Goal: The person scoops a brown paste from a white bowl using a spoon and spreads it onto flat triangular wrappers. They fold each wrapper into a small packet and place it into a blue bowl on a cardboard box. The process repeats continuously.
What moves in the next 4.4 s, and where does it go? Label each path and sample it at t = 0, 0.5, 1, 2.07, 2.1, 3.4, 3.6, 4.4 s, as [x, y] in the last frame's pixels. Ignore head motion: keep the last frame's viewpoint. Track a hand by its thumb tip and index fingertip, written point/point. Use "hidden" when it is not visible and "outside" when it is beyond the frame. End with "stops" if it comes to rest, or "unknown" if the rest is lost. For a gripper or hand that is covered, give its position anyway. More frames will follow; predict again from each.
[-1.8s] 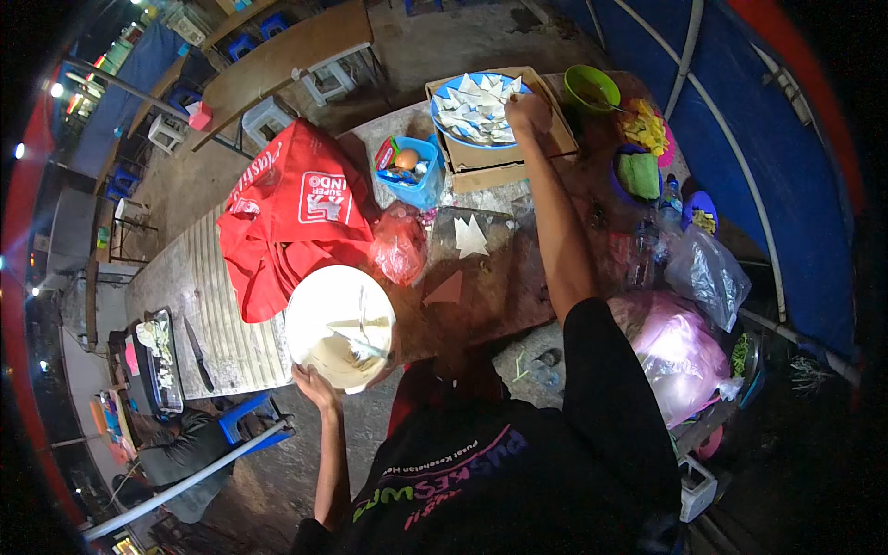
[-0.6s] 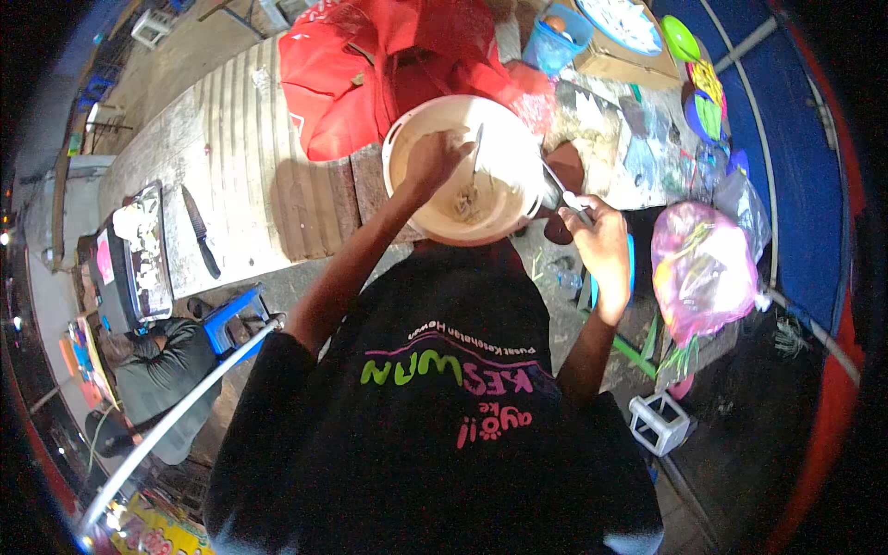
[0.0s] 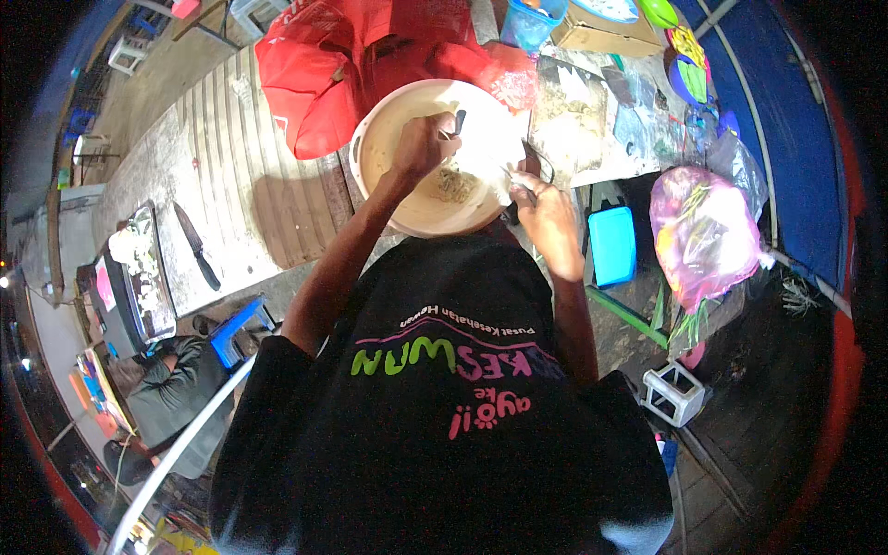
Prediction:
metal spoon: [455, 139] [404, 193] [413, 187] [422, 178] [422, 179] [428, 172] [429, 179] [428, 185]
metal spreading knife: [511, 178] [497, 162] [494, 166] [472, 193] [476, 192] [483, 188] [492, 178] [458, 215]
left hand: [461, 136]/[456, 124] [407, 191]/[405, 191] [404, 191]/[400, 197] [393, 194]/[398, 207] [393, 196]/[397, 208] [403, 188]/[411, 204] [400, 192]/[405, 205] [406, 197]/[397, 211]
right hand: [520, 191]/[521, 180] [513, 176]/[510, 168] [512, 180]/[507, 168] [499, 224]/[489, 199] [500, 223]/[491, 197] [509, 221]/[500, 199] [519, 216]/[512, 192] [494, 238]/[488, 221]

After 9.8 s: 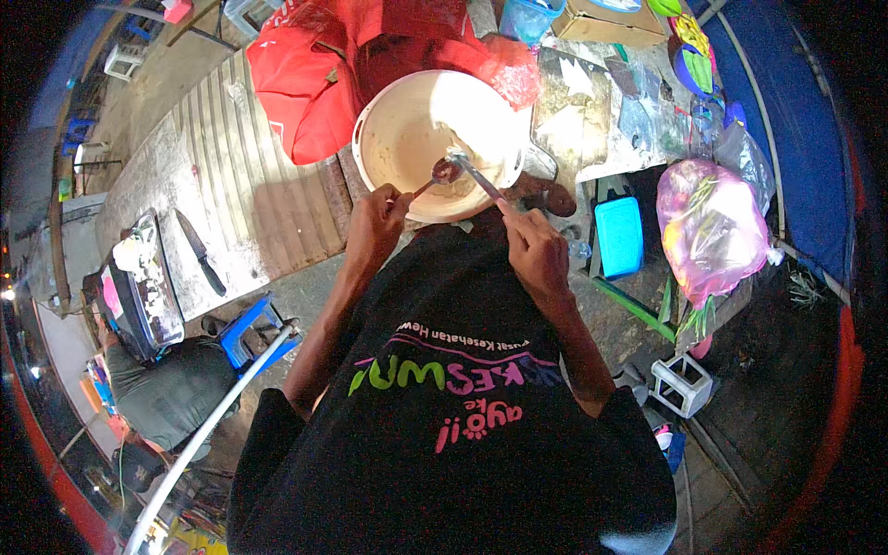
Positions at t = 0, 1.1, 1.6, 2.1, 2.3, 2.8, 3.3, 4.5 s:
metal spoon: [430, 183] [434, 195] [433, 185] [429, 178] [431, 178] [429, 190] [423, 188] [402, 158]
metal spreading knife: [490, 189] [488, 205] [492, 189] [496, 214] [495, 217] [503, 190] [478, 208] [500, 164]
left hand: [407, 193]/[399, 209] [413, 207]/[401, 220] [412, 197]/[401, 207] [407, 192]/[398, 203] [407, 195]/[399, 206] [406, 204]/[397, 209] [397, 207]/[391, 211] [387, 170]/[379, 171]
right hand: [514, 222]/[506, 202] [515, 223]/[498, 215] [516, 223]/[509, 205] [513, 233]/[504, 218] [511, 233]/[503, 214] [523, 218]/[518, 199] [498, 230]/[489, 211] [522, 183]/[520, 171]

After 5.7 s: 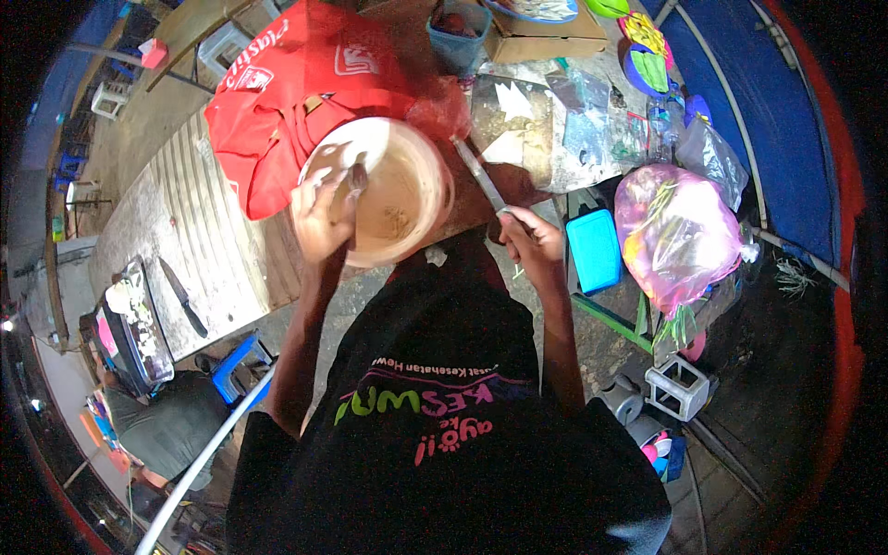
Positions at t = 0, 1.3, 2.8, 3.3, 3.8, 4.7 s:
metal spoon: [354, 185] hidden [331, 162] [342, 146] [405, 162] [290, 164]
metal spreading knife: [488, 187] [559, 166] [500, 198] [498, 190] [535, 216] [499, 187]
left hand: [357, 193]/[346, 168] [402, 154]/[388, 164] [313, 181]/[313, 170] [347, 178]/[361, 175] [417, 180]/[414, 174] [306, 187]/[305, 185]
right hand: [505, 217]/[498, 213] [572, 189]/[567, 194] [505, 219]/[499, 217] [503, 216]/[501, 208] [536, 237]/[534, 228] [504, 212]/[502, 204]

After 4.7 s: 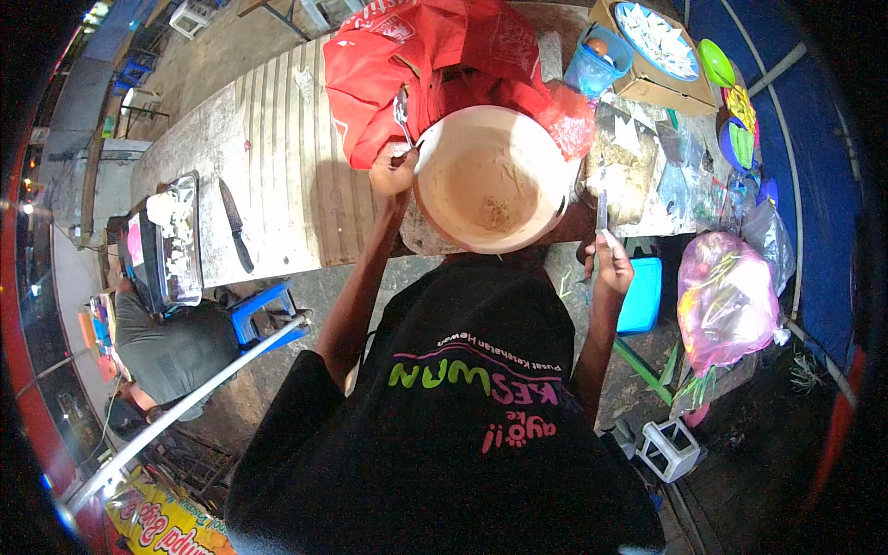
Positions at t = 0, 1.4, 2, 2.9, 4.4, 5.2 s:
metal spoon: [405, 125] [415, 142] [421, 134] stops
metal spreading knife: [602, 212] hidden [595, 218] [647, 263] [639, 155] [623, 165]
flat white triangular wrapper: [610, 180] [610, 180] [610, 180] [604, 177] [629, 190] [471, 174]
left hand: [412, 153]/[410, 150] [425, 170]/[412, 153] [455, 194]/[447, 181] [602, 187]/[602, 173] [610, 166]/[611, 167] [476, 170]/[476, 164]

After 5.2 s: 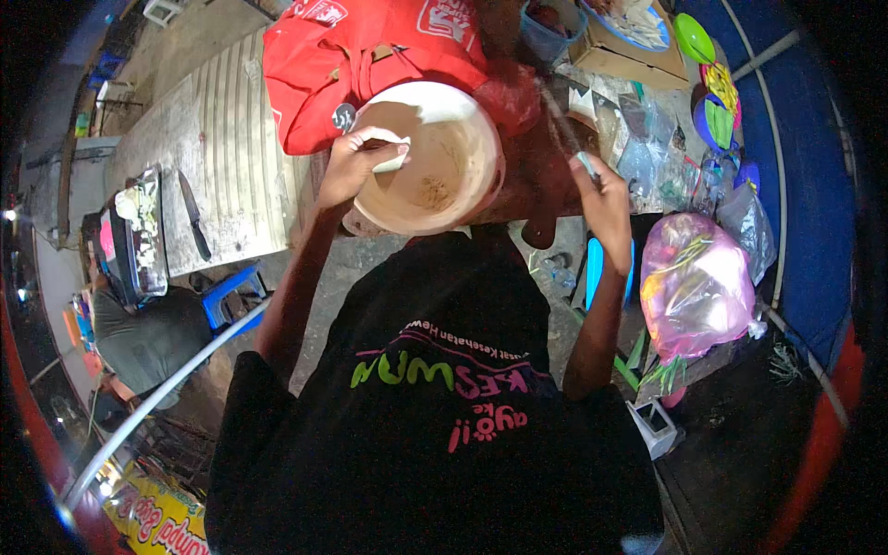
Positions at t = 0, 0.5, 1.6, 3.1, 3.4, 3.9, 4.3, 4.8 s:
metal spreading knife: [570, 139] [469, 169] [489, 181] [461, 205] [460, 209] [462, 181] [464, 183] [465, 202]
flat white triangular wrapper: [391, 155] [381, 171] [378, 150] [381, 158] [381, 154] [388, 154] [393, 153] [378, 140]
left hand: [404, 149]/[405, 144] [396, 167]/[388, 161] [360, 139]/[373, 134] [378, 163]/[379, 154] [378, 159]/[380, 152] [371, 145]/[387, 145] [374, 144]/[392, 140] [356, 140]/[372, 132]
right hand: [575, 163]/[573, 155] [495, 174]/[488, 162] [505, 196]/[497, 182] [483, 201]/[482, 197] [476, 204]/[473, 199] [500, 209]/[490, 196] [501, 220]/[495, 203] [489, 221]/[484, 208]

